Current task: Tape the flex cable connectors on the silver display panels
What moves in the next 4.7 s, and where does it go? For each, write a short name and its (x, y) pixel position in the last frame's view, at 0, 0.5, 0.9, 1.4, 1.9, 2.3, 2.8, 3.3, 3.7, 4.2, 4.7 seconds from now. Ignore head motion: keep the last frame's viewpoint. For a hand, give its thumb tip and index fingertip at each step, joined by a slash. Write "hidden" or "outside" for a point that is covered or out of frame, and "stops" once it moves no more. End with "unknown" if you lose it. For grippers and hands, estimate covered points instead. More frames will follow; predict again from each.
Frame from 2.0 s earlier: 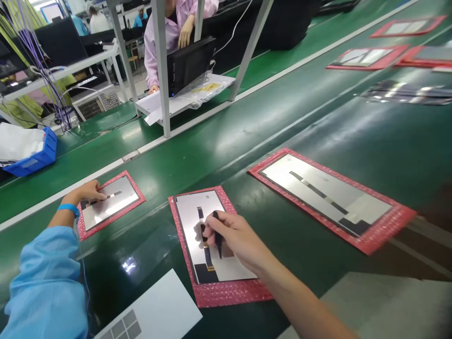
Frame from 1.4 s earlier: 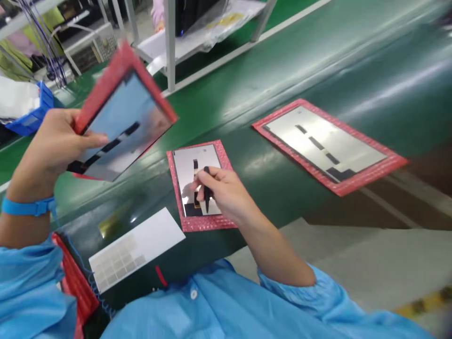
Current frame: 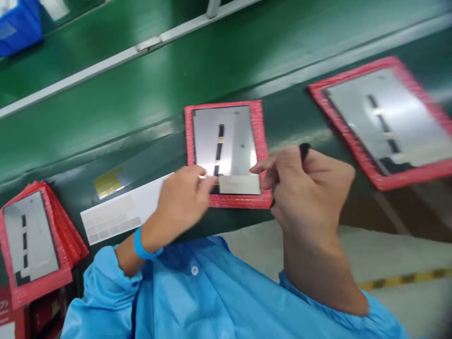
black tweezers: (299, 158) (129, 198) (123, 160) (131, 152) (132, 150) (188, 134) (260, 153) (267, 149) (268, 149) (283, 151) (276, 159)
silver display panel on red bubble wrap: (225, 151) (233, 141) stops
small yellow tape piece: hidden hidden hidden (128, 173) (127, 173) (163, 173) (226, 175) (234, 170) (236, 169) (229, 176) (225, 179)
left hand: (207, 178)/(206, 187) (142, 214)/(141, 221) (124, 186)/(125, 179) (127, 184)/(123, 174) (128, 184)/(123, 172) (123, 179)/(118, 168) (208, 184)/(215, 171) (207, 186)/(217, 170) (210, 188)/(223, 175) (220, 193)/(230, 175) (218, 200)/(221, 178)
right hand: (269, 149)/(259, 170) (115, 192)/(126, 201) (111, 166)/(125, 163) (120, 156)/(131, 155) (120, 154)/(130, 155) (175, 135)/(184, 139) (244, 146)/(254, 153) (244, 143)/(260, 154) (243, 142)/(262, 154) (262, 145)/(272, 155) (261, 152)/(271, 158)

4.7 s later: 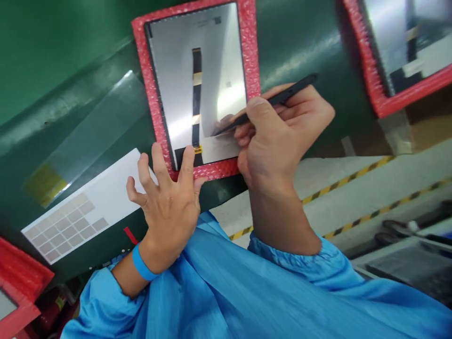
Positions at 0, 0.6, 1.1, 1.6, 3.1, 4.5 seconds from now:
black tweezers: (265, 106) (90, 191) (95, 185) (89, 188) (241, 98) (269, 95)
small yellow tape piece: (198, 150) (191, 167) (191, 167) (191, 167) hidden hidden
small grey sticker: hidden (92, 215) (92, 215) (91, 217) (200, 147) (201, 152)
left hand: (193, 178)/(193, 149) (108, 220)/(87, 205) (111, 221)/(90, 204) (113, 219)/(90, 202) (181, 165)/(187, 145) (194, 167)/(198, 148)
right hand: (243, 100)/(257, 105) (74, 199)/(90, 191) (80, 194)/(94, 187) (68, 201)/(90, 189) (215, 100)/(226, 106) (245, 91)/(256, 99)

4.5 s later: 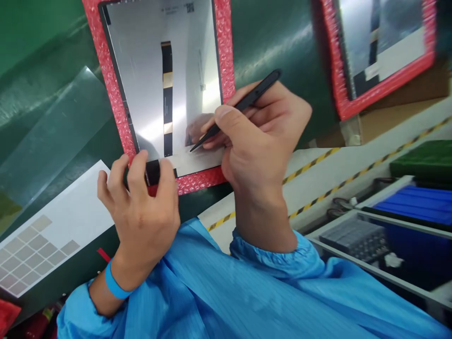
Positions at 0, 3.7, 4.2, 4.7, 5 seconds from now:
black tweezers: (235, 110) hidden hidden outside (213, 4)

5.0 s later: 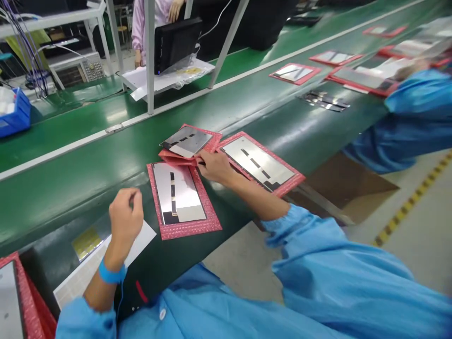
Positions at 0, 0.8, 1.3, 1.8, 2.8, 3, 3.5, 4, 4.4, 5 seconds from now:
black tweezers: (201, 162) (230, 204) (219, 196) (122, 275) (113, 226) (113, 226) (114, 225) (207, 190) (211, 200) (215, 198)
silver display panel on red bubble wrap: (189, 143) (193, 193) (187, 203) (196, 201) stops
white sheet of grey stickers: (99, 268) (99, 268) (99, 268) (99, 268) (99, 268) (99, 268) (99, 268) (122, 243) stops
small yellow tape piece: hidden hidden hidden hidden (111, 245) (111, 245) (108, 246) (193, 205) (196, 218) (199, 215)
left hand: (137, 194)/(141, 196) (176, 203)/(168, 202) (176, 224)/(174, 221) (131, 288)/(139, 290) (101, 255)/(108, 242) (102, 254)/(109, 241) (101, 253)/(108, 240) (143, 248)/(142, 232) (185, 225)/(191, 216) (187, 228)/(193, 216)
right hand: (193, 162)/(194, 159) (219, 202)/(224, 194) (203, 197)/(208, 196) (108, 276)/(119, 277) (102, 231)/(114, 226) (101, 231)/(114, 226) (101, 229)/(115, 223) (195, 189)/(208, 189) (199, 195)/(212, 197) (201, 195)/(215, 199)

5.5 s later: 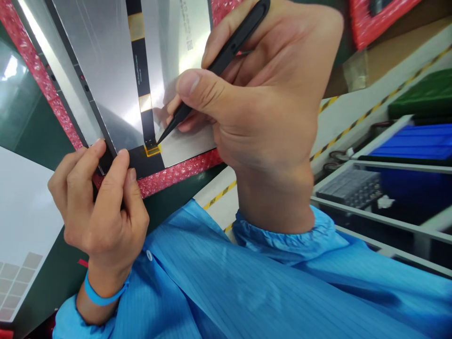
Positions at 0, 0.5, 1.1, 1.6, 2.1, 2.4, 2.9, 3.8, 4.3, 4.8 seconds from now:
black tweezers: (213, 72) (215, 72) (222, 67) (239, 64) (179, 121) outside outside hidden (192, 86) (177, 88)
small yellow tape piece: (153, 150) (154, 149) (155, 147) (144, 150) (154, 163) (154, 163) (154, 163) (154, 163) (154, 163) hidden
small grey sticker: (32, 261) (32, 261) (32, 261) (32, 261) (32, 261) (32, 261) (46, 273) (113, 194) (155, 156) (145, 158)
left hand: (129, 180)/(136, 152) (131, 179)/(141, 152) (146, 180)/(150, 150) (159, 182)/(160, 145) (43, 281)/(16, 265) (54, 271)/(18, 266) (62, 269)/(26, 262) (33, 274)/outside (122, 181)/(129, 162) (129, 184)/(135, 163)
right hand: (155, 73)/(207, 82) (158, 69)/(211, 85) (169, 71)/(217, 83) (200, 42)/(242, 61) (109, 129)/(156, 120) outside outside/(10, 252) unknown

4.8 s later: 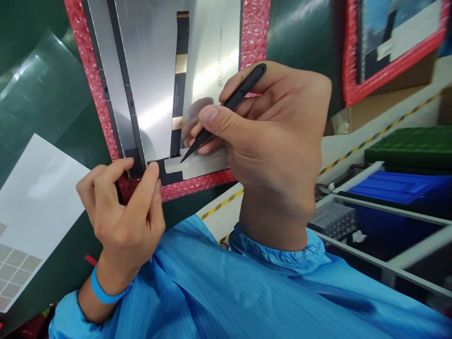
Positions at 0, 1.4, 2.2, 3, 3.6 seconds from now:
black tweezers: (223, 113) (226, 111) (262, 99) (237, 115) (222, 123)
silver display panel on red bubble wrap: (182, 75) (182, 75) (182, 75) (168, 96) (171, 102)
small grey sticker: (174, 165) (175, 163) (176, 161) (164, 167) hidden
left hand: (151, 186)/(162, 168) (167, 191)/(175, 169) (177, 189)/(170, 159) (141, 153)/(121, 130) (159, 129)/(154, 141)
right hand: (188, 104)/(223, 110) (191, 109)/(226, 110) (225, 85)/(259, 103) (224, 94)/(237, 108) (215, 114)/(236, 115)

